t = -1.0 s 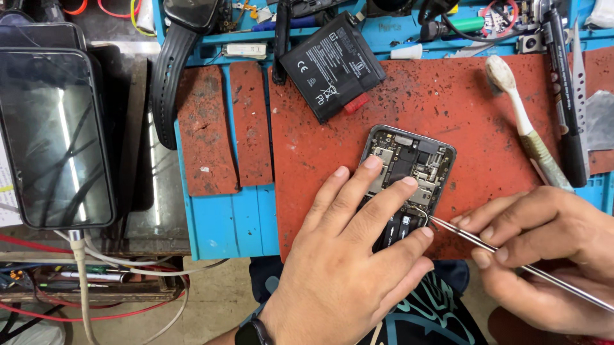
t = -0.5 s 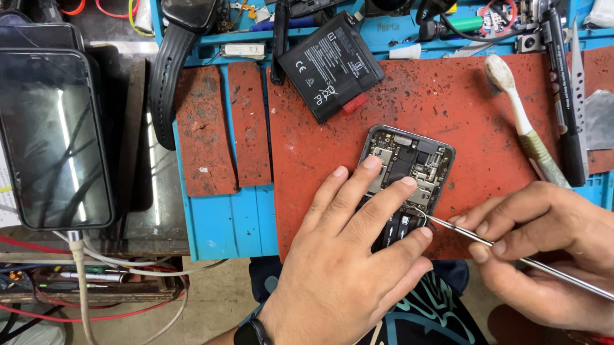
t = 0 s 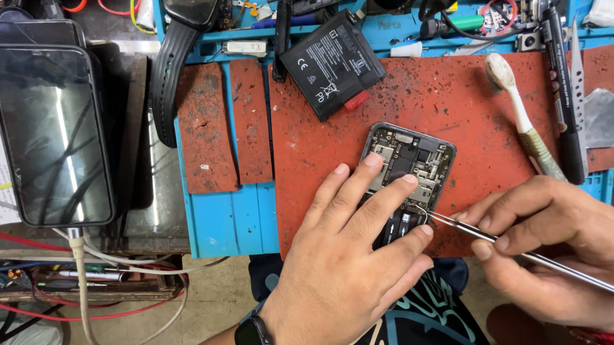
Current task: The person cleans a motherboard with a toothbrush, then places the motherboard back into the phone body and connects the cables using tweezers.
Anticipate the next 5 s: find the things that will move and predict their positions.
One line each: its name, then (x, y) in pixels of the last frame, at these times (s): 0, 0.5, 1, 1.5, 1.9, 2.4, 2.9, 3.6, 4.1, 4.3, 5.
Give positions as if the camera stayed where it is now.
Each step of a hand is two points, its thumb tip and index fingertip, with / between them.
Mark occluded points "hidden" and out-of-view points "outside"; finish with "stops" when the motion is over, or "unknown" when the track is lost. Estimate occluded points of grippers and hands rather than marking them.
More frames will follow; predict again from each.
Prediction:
metal tweezers: (520, 251) (520, 250) (521, 250) (513, 259) (478, 258) (469, 258) (469, 260) (465, 258) (467, 259) (467, 258) (477, 260)
left hand: (428, 272)/(425, 236) (430, 272)/(424, 237) (429, 272)/(423, 236) (428, 269)/(426, 229) (428, 267)/(418, 237) (427, 266)/(419, 236) (426, 264)/(409, 246) (430, 267)/(414, 236) (428, 267)/(412, 239) (429, 268)/(414, 240) (424, 268)/(417, 234)
right hand: (477, 241)/(510, 242) (476, 241)/(511, 239) (473, 243)/(509, 236) (477, 225)/(469, 218) (446, 229)/(424, 207) (440, 232)/(425, 205) (444, 237)/(424, 203) (436, 236)/(423, 202) (437, 232)/(425, 203) (438, 237)/(425, 202) (449, 224)/(442, 201)

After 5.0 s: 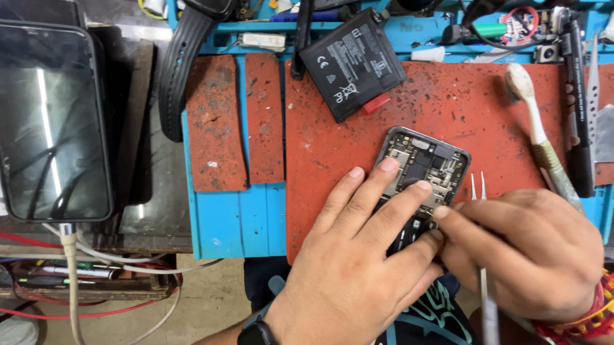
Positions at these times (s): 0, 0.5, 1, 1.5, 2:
metal tweezers: (485, 268) (501, 252) (532, 243) (573, 239) (562, 239)
left hand: (434, 276)/(428, 242) (436, 278)/(434, 236) (440, 268)/(440, 198) (437, 268)/(444, 228) (437, 265)/(438, 218)
right hand: (455, 232)/(451, 209) (482, 206)/(472, 184) (509, 200)/(571, 170) (535, 197)/(594, 166) (518, 189)/(555, 167)

